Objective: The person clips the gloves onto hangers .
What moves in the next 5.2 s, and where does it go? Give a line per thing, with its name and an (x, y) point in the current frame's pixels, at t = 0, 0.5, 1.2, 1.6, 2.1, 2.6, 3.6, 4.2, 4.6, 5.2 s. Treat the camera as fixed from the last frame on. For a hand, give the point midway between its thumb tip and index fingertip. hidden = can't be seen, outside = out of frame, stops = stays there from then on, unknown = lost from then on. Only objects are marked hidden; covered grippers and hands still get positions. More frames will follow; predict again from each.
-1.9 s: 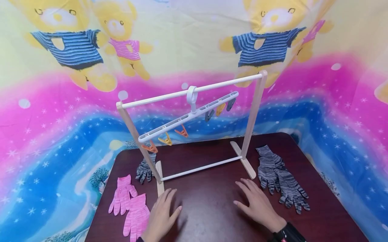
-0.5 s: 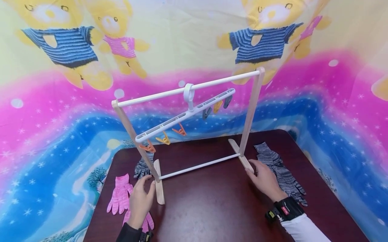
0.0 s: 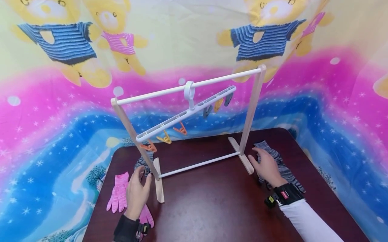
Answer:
wooden drying rack with white rods: (193, 126) (193, 126) (193, 126) (193, 126) (194, 126) (194, 126) (198, 129) (201, 134) (204, 136) (204, 137)
white hanger with colored clips: (192, 111) (192, 111) (192, 111) (192, 111) (192, 111) (192, 111) (192, 114) (195, 120) (199, 122) (197, 124)
left hand: (148, 171) (146, 162) (146, 154) (146, 153) (147, 152) (148, 152) (147, 153) (148, 155) (149, 157) (149, 159)
right hand: (254, 152) (255, 139) (252, 129) (251, 128) (248, 129) (247, 130) (255, 141) (260, 149) (263, 152) (263, 153)

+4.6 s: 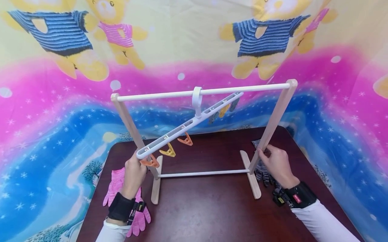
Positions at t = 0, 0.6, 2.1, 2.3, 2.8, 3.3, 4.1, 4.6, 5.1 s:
left hand: (147, 153) (147, 155) (148, 158) (147, 159) (148, 158) (149, 158) (148, 166) (147, 174) (145, 179)
right hand: (262, 150) (262, 150) (261, 149) (261, 150) (261, 149) (261, 151) (261, 161) (246, 172) (236, 178)

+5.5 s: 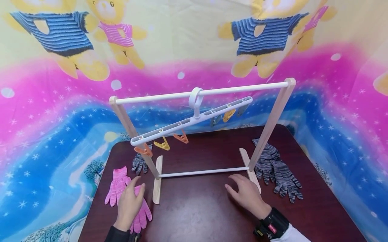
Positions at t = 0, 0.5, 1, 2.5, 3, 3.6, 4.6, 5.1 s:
pink knit glove: (139, 210) (139, 210) (139, 210) (138, 207) (138, 206) (137, 202) (138, 188) (138, 185)
left hand: (143, 181) (136, 184) (130, 188) (130, 195) (131, 196) (132, 193) (136, 180) (136, 177)
right hand: (229, 182) (222, 188) (213, 197) (203, 197) (200, 191) (196, 187) (188, 181) (178, 179)

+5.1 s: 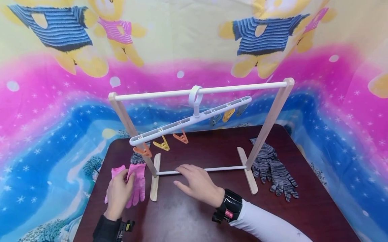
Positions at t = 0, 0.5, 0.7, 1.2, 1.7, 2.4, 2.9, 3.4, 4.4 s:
right hand: (176, 177) (166, 172) (163, 170) (156, 165) (150, 158) (142, 153) (139, 152) (141, 152) (140, 156)

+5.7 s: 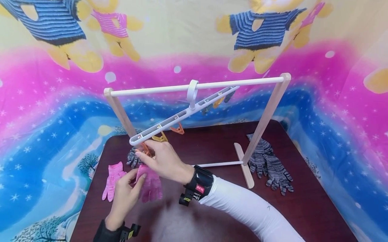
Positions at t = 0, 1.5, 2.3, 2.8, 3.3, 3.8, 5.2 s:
pink knit glove: (150, 183) (151, 179) (150, 179) (150, 179) (150, 180) (151, 180) (153, 175)
right hand: (137, 150) (138, 149) (137, 151) (136, 153) (136, 155) (136, 157) (140, 158)

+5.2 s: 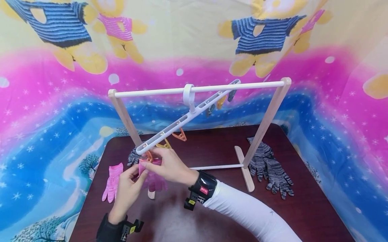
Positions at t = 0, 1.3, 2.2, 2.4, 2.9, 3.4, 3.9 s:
left hand: (150, 169) (145, 168) (142, 171) (144, 172) (145, 176) (147, 181) (152, 186)
right hand: (141, 158) (160, 165) (187, 164) (191, 167) (197, 173) (202, 176) (209, 174)

